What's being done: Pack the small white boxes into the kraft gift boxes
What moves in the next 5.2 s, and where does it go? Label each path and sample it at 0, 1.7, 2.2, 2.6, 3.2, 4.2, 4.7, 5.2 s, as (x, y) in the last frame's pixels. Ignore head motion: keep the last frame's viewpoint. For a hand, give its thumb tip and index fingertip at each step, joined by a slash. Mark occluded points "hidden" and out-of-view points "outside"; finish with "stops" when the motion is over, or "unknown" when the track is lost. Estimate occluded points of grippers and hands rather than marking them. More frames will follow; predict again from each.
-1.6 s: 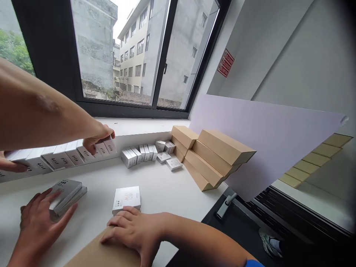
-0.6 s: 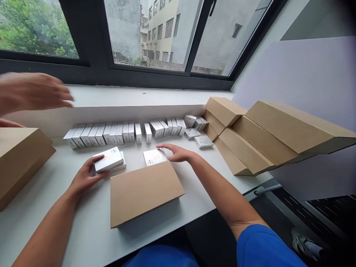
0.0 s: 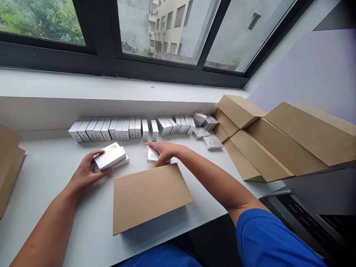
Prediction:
kraft gift box: (150, 197) (130, 208) (111, 213) (129, 212) (123, 199) (133, 189) stops
pair of small white boxes: (111, 157) (84, 163) (84, 163) (84, 163) (84, 163) (84, 163) (99, 155) (120, 195)
small white box: (153, 154) hidden (175, 152) (175, 152) (175, 152) (175, 152) (177, 154) (171, 165)
small white box: hidden hidden hidden hidden hidden (200, 135) (179, 149) (188, 158)
left hand: (112, 168)/(104, 153) (97, 248)/(116, 237) (98, 257)/(116, 231) outside/(149, 264) (128, 226)/(136, 227) (86, 175)/(72, 146) (92, 163)/(95, 153) (112, 208)/(122, 183)
right hand: (157, 168)/(145, 144) (163, 155)/(164, 145) (152, 145)/(144, 137) (129, 159)/(124, 145) (159, 172)/(142, 141) (195, 147)/(201, 128) (180, 161)/(183, 151) (185, 181)/(177, 154)

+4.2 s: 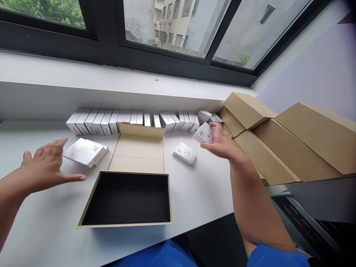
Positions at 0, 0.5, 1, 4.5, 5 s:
kraft gift box: (317, 137) (317, 137) (317, 137) (317, 137) (228, 167)
pair of small white boxes: (86, 153) (96, 151) (123, 198) hidden hidden
small white box: (184, 154) (181, 153) (180, 168) hidden hidden
small white box: (205, 133) (181, 147) (193, 158) hidden hidden
left hand: (84, 169)/(69, 138) (91, 157)/(93, 147) (110, 206)/(121, 181) (101, 133)/(64, 125) (94, 128)/(71, 117)
right hand: (199, 145)/(206, 126) (182, 159)/(186, 149) (189, 182)/(181, 153) unknown

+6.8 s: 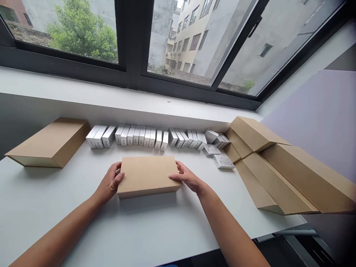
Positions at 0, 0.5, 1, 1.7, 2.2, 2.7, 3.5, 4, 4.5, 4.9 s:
kraft gift box: (149, 177) (147, 175) (148, 187) (154, 179) stops
pair of small white boxes: (96, 136) (96, 136) (96, 136) (98, 132) (87, 137) (146, 160) (141, 195) (146, 194) (147, 191) (139, 187)
small white box: (109, 136) (109, 136) (109, 136) (108, 133) (102, 139) (166, 164) (203, 167) (195, 170) stops
left hand: (123, 171)/(125, 162) (121, 189)/(113, 196) (106, 192)/(112, 183) (114, 138)/(102, 129) (98, 144)/(77, 129) (158, 195)/(134, 143) (143, 183)/(149, 174) (157, 188)/(152, 174) (145, 205)/(149, 183) (132, 194)/(140, 177)
right hand: (170, 175)/(168, 163) (166, 195)/(174, 192) (190, 191)/(182, 201) (186, 171)/(183, 170) (188, 170)/(187, 169) (151, 176)/(166, 151) (198, 164)/(205, 162) (185, 173)/(198, 162) stops

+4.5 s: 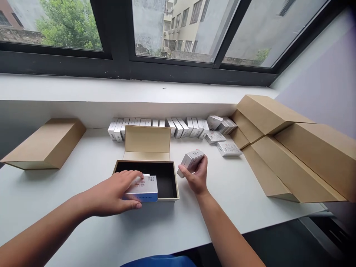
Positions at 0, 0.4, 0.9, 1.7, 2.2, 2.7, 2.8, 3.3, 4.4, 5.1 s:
pair of small white boxes: (142, 188) (134, 184) (130, 185) (130, 185) (130, 185) (131, 186) (132, 186) (133, 188) (142, 185) (126, 188)
pair of small white boxes: (115, 129) (115, 129) (115, 129) (106, 130) (98, 131) (146, 177) (143, 179) (154, 167) (165, 170) (158, 163)
left hand: (138, 203)/(144, 179) (126, 192)/(135, 173) (114, 145)/(115, 142) (103, 132)/(98, 129) (92, 142)/(81, 135) (136, 198)/(119, 202) (139, 204)/(117, 194) (133, 200)/(138, 171) (145, 190)/(153, 169) (133, 178)/(129, 156)
right hand: (180, 165)/(195, 153) (180, 165)/(195, 152) (177, 166)/(192, 152) (180, 161)/(192, 155) (184, 160)/(203, 150) (108, 222)/(114, 175) (110, 219)/(123, 168) (163, 181)/(153, 158) (159, 164)/(169, 142) (173, 169)/(173, 157)

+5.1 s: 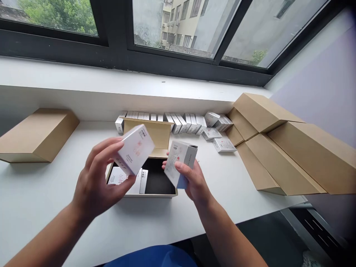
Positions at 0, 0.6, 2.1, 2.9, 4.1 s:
kraft gift box: (150, 172) (150, 172) (150, 172) (150, 172) (137, 186)
pair of small white boxes: (131, 181) (131, 181) (128, 176) (130, 192) hidden
pair of small white boxes: (159, 156) (165, 168) (145, 173) (158, 187) hidden
left hand: (133, 171)/(130, 147) (144, 193)/(149, 188) (133, 180)/(138, 169) (112, 150)/(115, 145) (111, 219)/(112, 161)
right hand: (174, 162)/(173, 151) (158, 184)/(165, 147) (151, 186)/(139, 170) (150, 201)/(148, 182) (167, 196)/(172, 155)

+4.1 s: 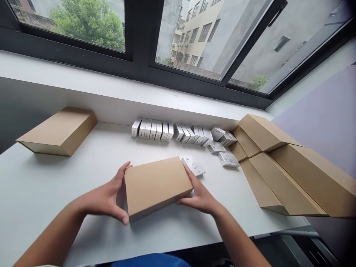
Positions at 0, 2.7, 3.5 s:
kraft gift box: (157, 186) (42, 125) (42, 125)
kraft gift box: (314, 178) (265, 182) (152, 195)
left hand: (126, 216)/(129, 161) (137, 157)/(136, 148) (129, 178)/(129, 184)
right hand: (177, 201)/(183, 163) (267, 214)/(262, 174) (172, 191)/(172, 173)

